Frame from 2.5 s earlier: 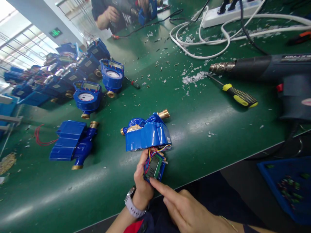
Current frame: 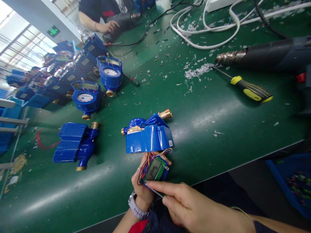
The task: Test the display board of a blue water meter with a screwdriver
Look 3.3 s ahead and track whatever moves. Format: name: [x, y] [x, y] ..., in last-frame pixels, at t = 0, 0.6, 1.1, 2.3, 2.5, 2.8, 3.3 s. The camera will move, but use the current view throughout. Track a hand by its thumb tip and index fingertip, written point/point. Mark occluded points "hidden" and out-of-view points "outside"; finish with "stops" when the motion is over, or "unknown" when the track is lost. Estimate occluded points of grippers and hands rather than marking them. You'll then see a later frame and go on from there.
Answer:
thin dark-handled screwdriver: [156, 193] [158, 193] [157, 190] [151, 188] [152, 188] [151, 188] [150, 187]
right hand: [162, 196]/[145, 185] [164, 201]/[143, 182] [162, 195]/[143, 182] [157, 193]/[141, 181] [159, 196]/[143, 178] [166, 199]/[145, 181] [160, 189]/[139, 184]

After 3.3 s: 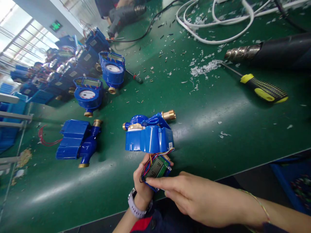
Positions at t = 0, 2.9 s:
thin dark-handled screwdriver: [153, 189] [164, 191]
right hand: [164, 192]/[142, 186] [168, 200]/[151, 181]

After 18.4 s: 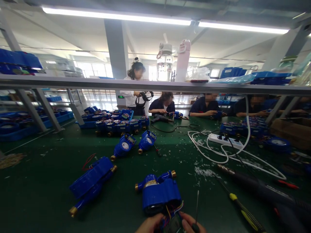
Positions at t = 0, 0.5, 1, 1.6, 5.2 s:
display board in blue housing: [173, 225] [172, 229] outside outside outside

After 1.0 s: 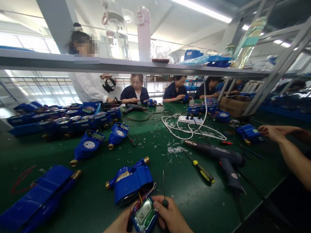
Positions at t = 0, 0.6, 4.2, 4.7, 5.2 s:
display board in blue housing: [145, 215] [145, 215] [139, 218] [142, 217] [138, 218]
left hand: outside/[149, 202] [134, 208]/[147, 204] outside/[145, 203] outside/[147, 199] outside/[145, 201]

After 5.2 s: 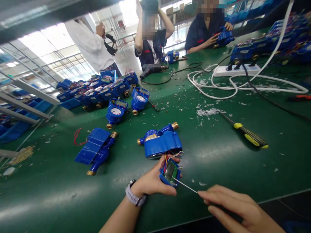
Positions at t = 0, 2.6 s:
display board in blue housing: [171, 172] [170, 185]
left hand: [176, 200]/[176, 160] [176, 212]/[174, 168]

